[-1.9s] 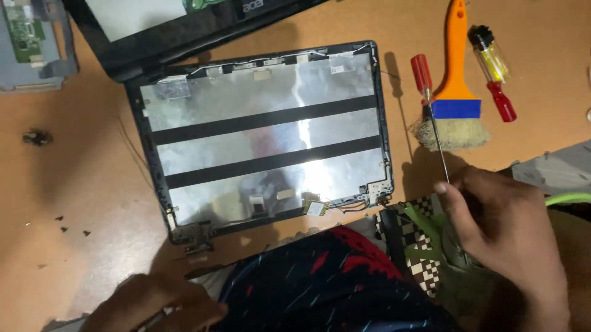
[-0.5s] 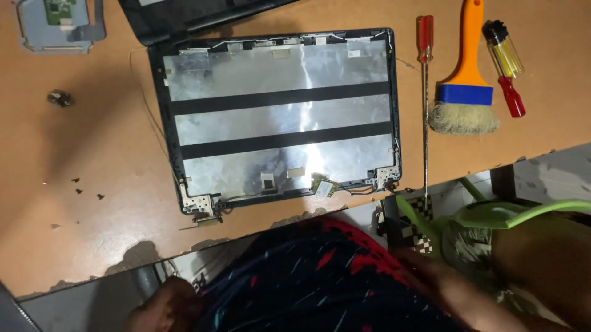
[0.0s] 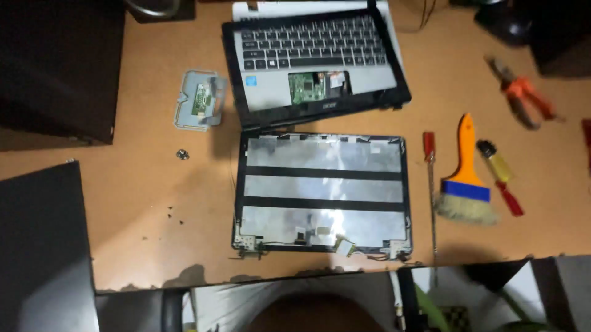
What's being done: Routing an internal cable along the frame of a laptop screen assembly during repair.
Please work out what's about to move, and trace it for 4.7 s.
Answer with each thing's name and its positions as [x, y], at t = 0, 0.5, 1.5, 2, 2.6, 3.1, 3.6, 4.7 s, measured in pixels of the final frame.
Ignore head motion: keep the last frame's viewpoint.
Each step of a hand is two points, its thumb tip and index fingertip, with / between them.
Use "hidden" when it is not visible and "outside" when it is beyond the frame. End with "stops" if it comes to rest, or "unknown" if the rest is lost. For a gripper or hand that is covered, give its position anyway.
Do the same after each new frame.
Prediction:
long red-handled screwdriver: [432, 203] [432, 203] [451, 185] [457, 182] [548, 173] [518, 218] [530, 221] [491, 248]

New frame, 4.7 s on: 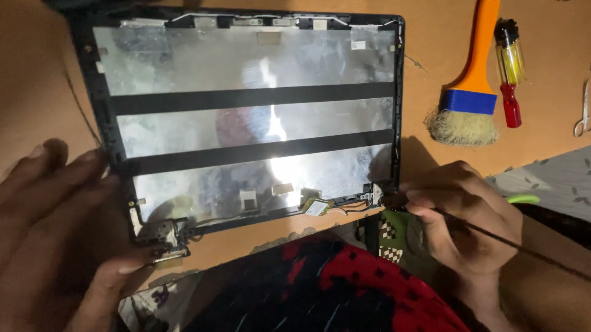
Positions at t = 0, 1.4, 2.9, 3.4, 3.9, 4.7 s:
long red-handled screwdriver: [513, 245] [527, 215] [527, 231] [527, 232] [528, 236] [528, 241]
left hand: [136, 255]/[111, 184] [143, 264]/[112, 185] stops
right hand: [413, 205]/[414, 200] [419, 211]/[432, 191] [457, 210]/[444, 205] [454, 208]/[443, 204] [457, 211]/[445, 206] [452, 214]/[441, 210]

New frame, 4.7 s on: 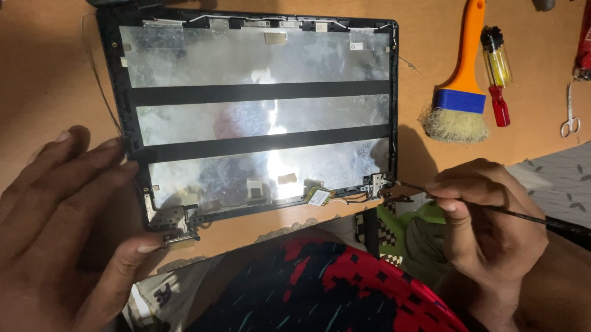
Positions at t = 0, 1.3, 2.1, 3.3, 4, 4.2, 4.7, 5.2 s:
long red-handled screwdriver: [517, 215] [525, 216] outside [578, 230] [572, 97] [576, 61] [513, 53] [521, 26]
left hand: [155, 238]/[128, 166] [156, 235]/[130, 166] [153, 238]/[129, 172] [155, 239]/[133, 173] [148, 229]/[125, 170] [141, 223]/[120, 164] [121, 232]/[115, 186] [167, 281]/[152, 262]
right hand: [447, 194]/[437, 192] [410, 193]/[421, 184] [427, 197]/[424, 192] [455, 186]/[463, 182] [506, 160]/[515, 146] [539, 139]/[542, 124] [506, 99]/[517, 94] [393, 212]/[382, 182]

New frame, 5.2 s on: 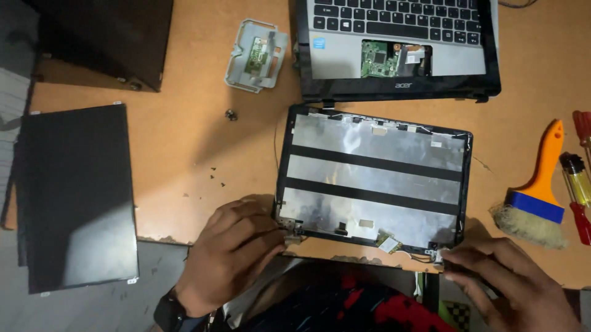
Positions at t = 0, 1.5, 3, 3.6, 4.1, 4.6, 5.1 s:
black LCD panel: [78, 196] [66, 219] [93, 183] [91, 192] stops
thin white antenna cable: [275, 152] [275, 152] [282, 148] [285, 151] [283, 145] [299, 149] [300, 144]
left hand: [286, 248]/[285, 232] [53, 328]/outside [65, 281]/[62, 277] [154, 287]/[150, 279] [210, 244]/[217, 231] [240, 247]/[243, 229] [257, 223]/[264, 202]
right hand: [454, 286]/[447, 254] [466, 234]/[459, 219] [307, 157]/[266, 175] [297, 160]/[285, 178] [280, 177]/[278, 184] [300, 187]/[288, 188] [297, 183]/[278, 174]

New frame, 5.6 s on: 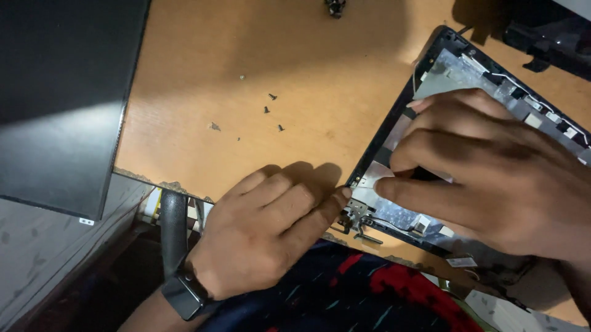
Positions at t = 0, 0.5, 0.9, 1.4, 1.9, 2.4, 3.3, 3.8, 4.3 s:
thin white antenna cable: [407, 111] [413, 98] [416, 98] [415, 108] [418, 98] [423, 103] stops
left hand: [330, 210]/[342, 191] [331, 207]/[350, 186] [332, 208]/[353, 187] [332, 211]/[350, 191] [324, 210]/[355, 183] [332, 202]/[355, 177] [337, 200]/[359, 177] [336, 197]/[362, 171] [344, 193]/[365, 168]
right hand: [394, 194]/[383, 186] [395, 170]/[373, 160] [391, 151]/[374, 158] [383, 178]/[377, 177] [394, 162]/[378, 162] [402, 165]/[383, 163] [393, 163]/[383, 153] [394, 160]/[384, 155] [399, 156]/[384, 151]

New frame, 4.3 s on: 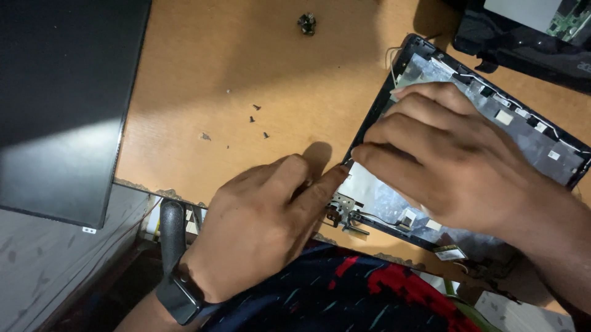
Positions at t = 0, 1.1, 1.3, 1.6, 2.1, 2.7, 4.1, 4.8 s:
thin white antenna cable: [392, 100] [400, 98] [399, 97] [394, 97] [393, 94] [400, 92] [408, 97] [409, 95]
left hand: [327, 189]/[344, 164] [333, 193]/[349, 163] [330, 195]/[350, 164] [334, 192]/[349, 163] [326, 191]/[349, 162] [329, 192]/[347, 163] [338, 185]/[355, 159] [338, 166]/[357, 150]
right hand: [373, 152]/[361, 149] [361, 146]/[373, 144] [362, 147]/[367, 141] [366, 141]/[366, 140] [370, 142]/[366, 133] [368, 144]/[377, 136] [382, 132]/[379, 130] [375, 128]/[386, 132]

